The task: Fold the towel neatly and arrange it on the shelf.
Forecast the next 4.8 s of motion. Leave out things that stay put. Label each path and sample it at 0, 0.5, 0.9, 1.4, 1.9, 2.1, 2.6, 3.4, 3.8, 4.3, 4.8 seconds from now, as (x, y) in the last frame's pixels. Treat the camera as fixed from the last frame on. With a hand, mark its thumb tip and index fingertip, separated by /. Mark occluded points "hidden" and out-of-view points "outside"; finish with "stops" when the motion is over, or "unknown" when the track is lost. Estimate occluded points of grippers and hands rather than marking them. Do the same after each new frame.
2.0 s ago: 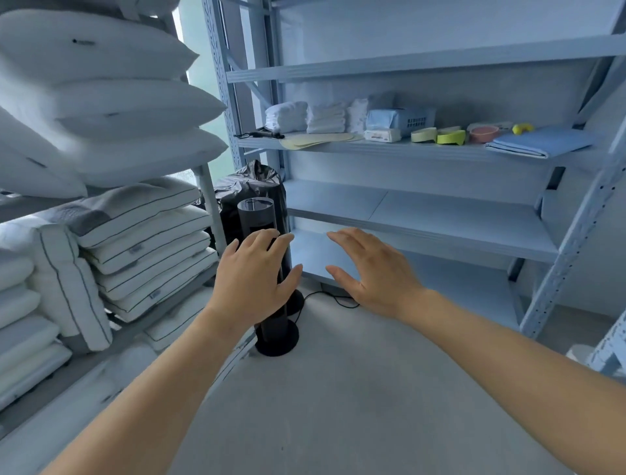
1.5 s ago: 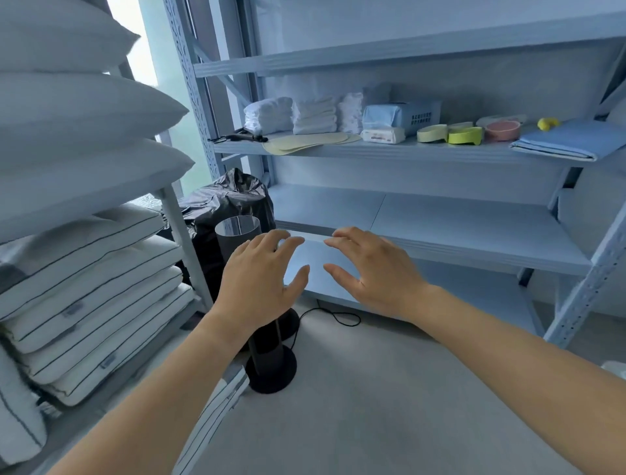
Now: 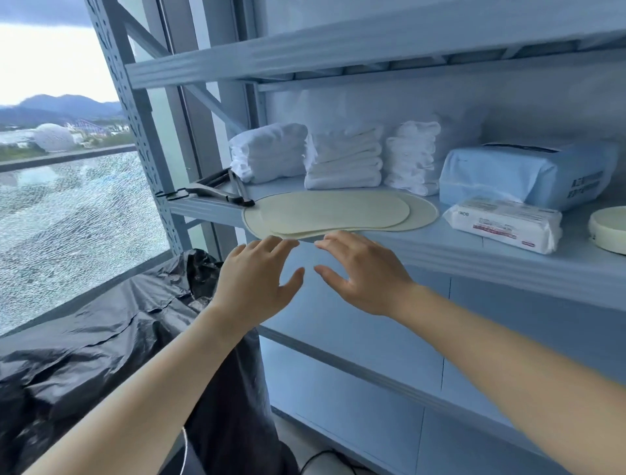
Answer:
bunch of black clothes hangers: (210, 191) (210, 191) (210, 191) (210, 191) (210, 191) (210, 191) (211, 188) (217, 188) (227, 190) stops
left hand: (303, 267)/(294, 247) (314, 205)/(305, 199) (295, 197)/(288, 185) (252, 191)/(245, 181) (227, 190)/(226, 178) (227, 196)/(229, 182) (230, 201)/(235, 188) (239, 199)/(241, 196) (234, 195)/(240, 191) stops
right hand: (317, 265)/(318, 242) (320, 201)/(319, 191) (311, 188)/(309, 179) (265, 185)/(263, 177) (238, 186)/(236, 179) (232, 189)/(231, 182) (240, 194)/(238, 189) (251, 195)/(252, 197) (261, 194)/(268, 197) (253, 199)/(256, 196) (266, 194)/(260, 184)

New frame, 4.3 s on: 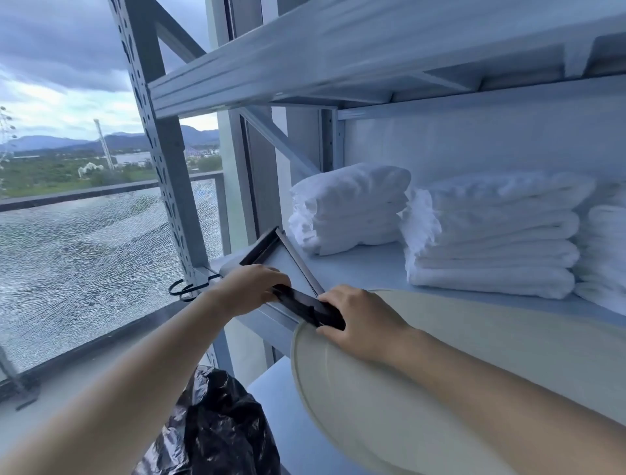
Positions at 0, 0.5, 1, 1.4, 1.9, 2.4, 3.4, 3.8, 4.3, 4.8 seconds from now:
left hand: (280, 293)/(290, 287) (287, 292)/(296, 284) (291, 292)/(305, 280) (292, 290)/(309, 276) (302, 286)/(310, 275) (305, 268)/(309, 264) (311, 232)/(313, 218) (315, 226)/(323, 218) (317, 220)/(320, 216) (314, 227)/(327, 192)
right hand: (316, 324)/(321, 312) (340, 305)/(331, 280) (335, 300)/(339, 288) (333, 302)/(339, 289) (324, 291)/(328, 272) (321, 272)/(326, 261) (350, 236)/(343, 200) (348, 240)/(339, 202) (351, 237)/(344, 198) (343, 239)/(342, 193)

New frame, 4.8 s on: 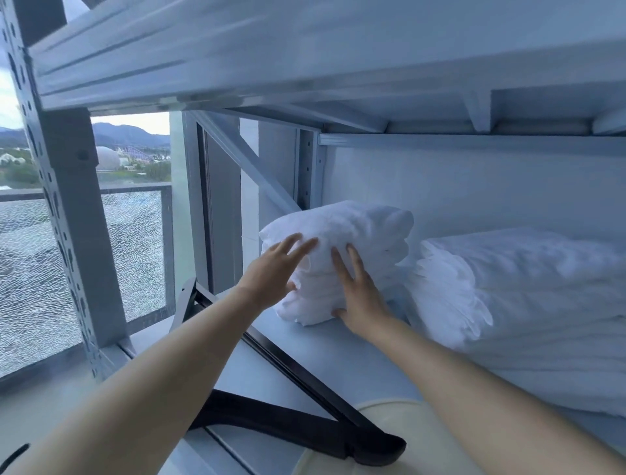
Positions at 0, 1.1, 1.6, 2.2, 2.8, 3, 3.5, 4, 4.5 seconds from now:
left hand: (293, 285)/(314, 239) (291, 280)/(309, 235) (288, 287)/(311, 236) (292, 290)/(321, 239) (329, 280)/(342, 238) (363, 293)/(378, 246) (467, 354)/(503, 268) (520, 355)/(547, 281) (514, 372)/(548, 340)
right hand: (332, 305)/(336, 244) (318, 300)/(325, 244) (326, 301)/(326, 253) (339, 294)/(337, 249) (359, 290)/(353, 240) (397, 289)/(391, 238) (530, 351)/(538, 282) (588, 384)/(596, 312) (619, 389)/(603, 343)

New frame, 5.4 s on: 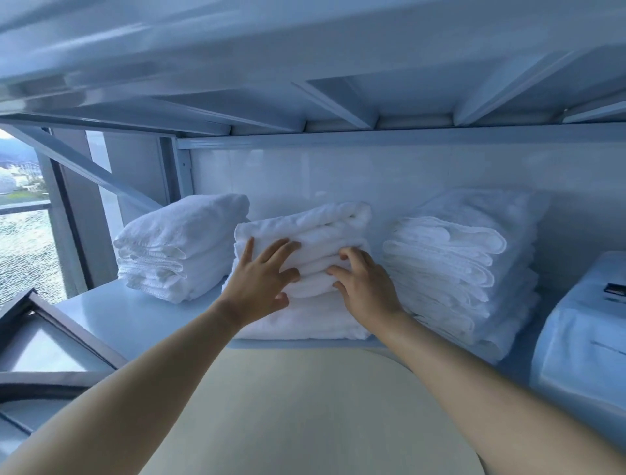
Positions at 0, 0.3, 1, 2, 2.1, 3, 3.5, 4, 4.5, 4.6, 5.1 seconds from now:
left hand: (277, 306)/(288, 283) (278, 320)/(286, 300) (289, 303)/(292, 290) (250, 347)/(267, 328) (245, 343)/(268, 327) (245, 350)/(272, 331) (244, 355)/(276, 336) (253, 349)/(277, 328) (252, 329)/(272, 309) (251, 325)/(270, 314) (279, 349)/(289, 313)
right hand: (339, 289)/(334, 275) (337, 314)/(331, 293) (342, 329)/(338, 312) (318, 323)/(307, 297) (318, 319)/(307, 295) (318, 319)/(313, 293) (319, 300)/(311, 287) (319, 302)/(309, 296) (329, 318)/(322, 293) (329, 314)/(321, 298) (346, 343)/(329, 303)

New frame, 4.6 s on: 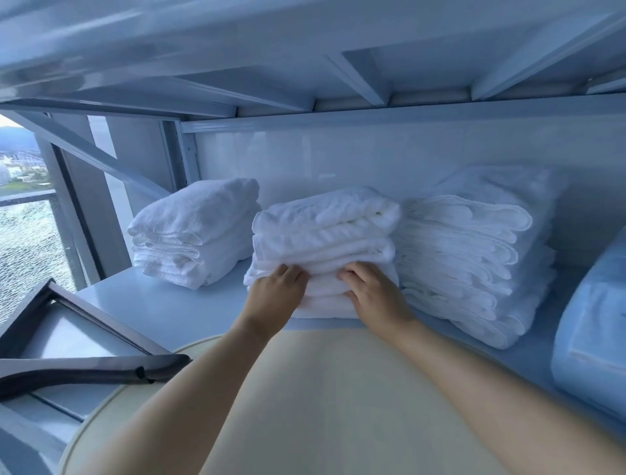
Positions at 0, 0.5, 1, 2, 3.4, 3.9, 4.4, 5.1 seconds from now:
medium stack of folded white towels: (323, 251) (328, 253) (329, 253) (313, 245) (312, 237) stops
tall stack of folded white towels: (475, 255) (475, 255) (475, 255) (475, 255) (475, 255) (475, 255) (469, 241) (467, 239)
left hand: (273, 308)/(291, 297) (301, 330)/(311, 295) (285, 308)/(299, 255) (301, 288)/(321, 258) (332, 304)/(345, 269) (416, 295)/(423, 269) (399, 316)/(432, 285) (412, 287)/(429, 287)
right hand: (349, 295)/(341, 280) (367, 323)/(349, 284) (373, 320)/(357, 283) (347, 270)/(336, 264) (387, 284)/(370, 263) (466, 314)/(452, 295) (487, 325)/(458, 293) (489, 321)/(454, 288)

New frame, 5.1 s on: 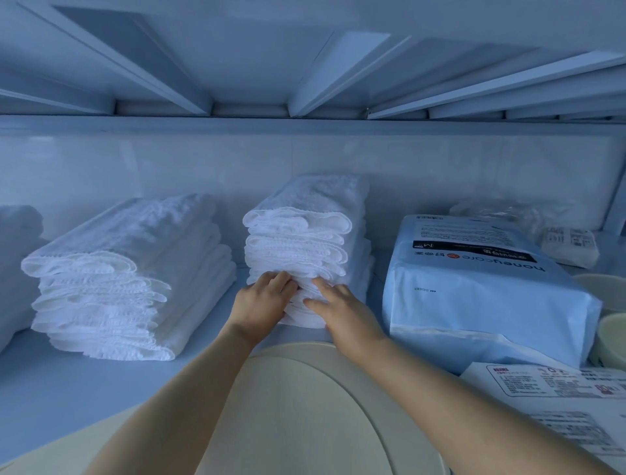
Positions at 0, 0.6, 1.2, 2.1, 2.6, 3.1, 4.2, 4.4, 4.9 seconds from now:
medium stack of folded white towels: (132, 276) (132, 276) (132, 276) (137, 274) (149, 269) stops
tall stack of folded white towels: (307, 248) (297, 258) (303, 262) (303, 262) (303, 262) (303, 262) (319, 254) stops
left hand: (268, 304)/(284, 299) (261, 322)/(283, 318) (181, 373)/(201, 325) (97, 372)/(100, 331) (142, 348)/(143, 326) (204, 352)/(209, 318) (274, 318)/(271, 293) (276, 320)/(270, 295) (303, 295)/(298, 272)
right hand: (337, 318)/(304, 295) (344, 325)/(313, 307) (304, 356)/(274, 335) (174, 331)/(146, 313) (209, 313)/(182, 300) (262, 314)/(233, 290) (324, 313)/(308, 299) (325, 314)/(307, 299) (336, 285)/(319, 266)

